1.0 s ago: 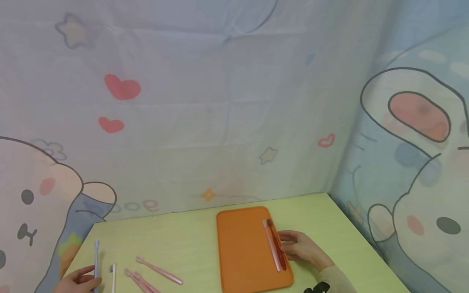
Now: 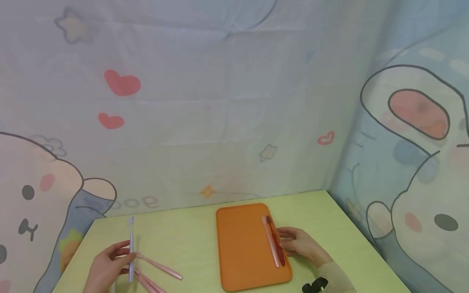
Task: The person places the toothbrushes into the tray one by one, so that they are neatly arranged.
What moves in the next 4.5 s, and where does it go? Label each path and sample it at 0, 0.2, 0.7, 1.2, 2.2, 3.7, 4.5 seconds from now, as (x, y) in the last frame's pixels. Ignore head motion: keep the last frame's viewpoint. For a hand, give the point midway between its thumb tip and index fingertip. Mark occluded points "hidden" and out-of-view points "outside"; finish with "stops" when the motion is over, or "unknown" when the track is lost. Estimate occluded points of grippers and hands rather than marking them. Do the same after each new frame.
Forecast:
light blue toothbrush: (132, 249) (141, 245) (165, 236) (186, 231) (235, 238) (260, 243) (263, 242)
left hand: (138, 240) (147, 236) (169, 229) (188, 224) (235, 232) (258, 236) (261, 235)

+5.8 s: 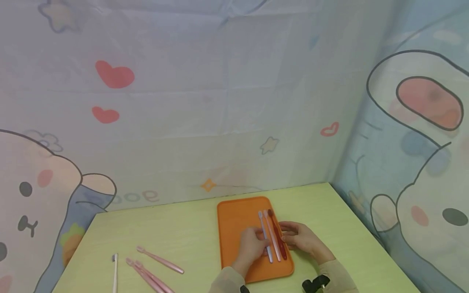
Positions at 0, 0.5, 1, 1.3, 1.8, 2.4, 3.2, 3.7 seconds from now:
left hand: (263, 230) (264, 230) (263, 230) (263, 230) (262, 230) (242, 228) (181, 231) (140, 239)

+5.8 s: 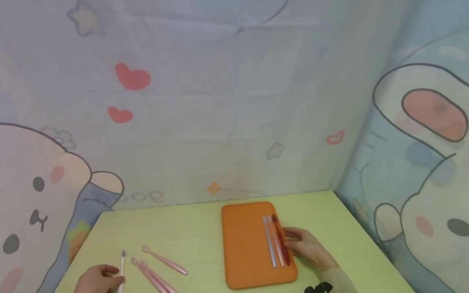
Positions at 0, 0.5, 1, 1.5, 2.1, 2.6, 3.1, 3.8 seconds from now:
white toothbrush: (122, 278) (121, 280) (123, 278) (121, 278) (119, 275) (119, 272) (121, 271) (129, 267)
left hand: (127, 269) (127, 269) (131, 269) (129, 270) (128, 267) (128, 264) (131, 261) (137, 255)

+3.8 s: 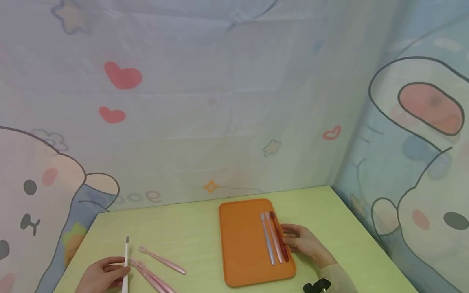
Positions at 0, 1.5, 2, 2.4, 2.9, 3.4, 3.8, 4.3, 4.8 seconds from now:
white toothbrush: (126, 269) (188, 244) (212, 243) (224, 241) (240, 243) (249, 244) (255, 245) (257, 244) (258, 242)
left hand: (135, 256) (191, 231) (213, 229) (225, 228) (239, 229) (247, 232) (253, 232) stops

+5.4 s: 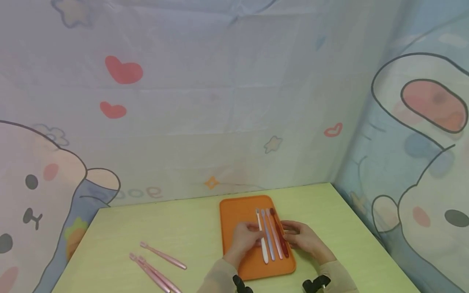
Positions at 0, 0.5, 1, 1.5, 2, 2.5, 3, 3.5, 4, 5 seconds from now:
left hand: (259, 224) (260, 225) (259, 225) (258, 224) (258, 224) (257, 223) (241, 221) (194, 226) (153, 238) (146, 256)

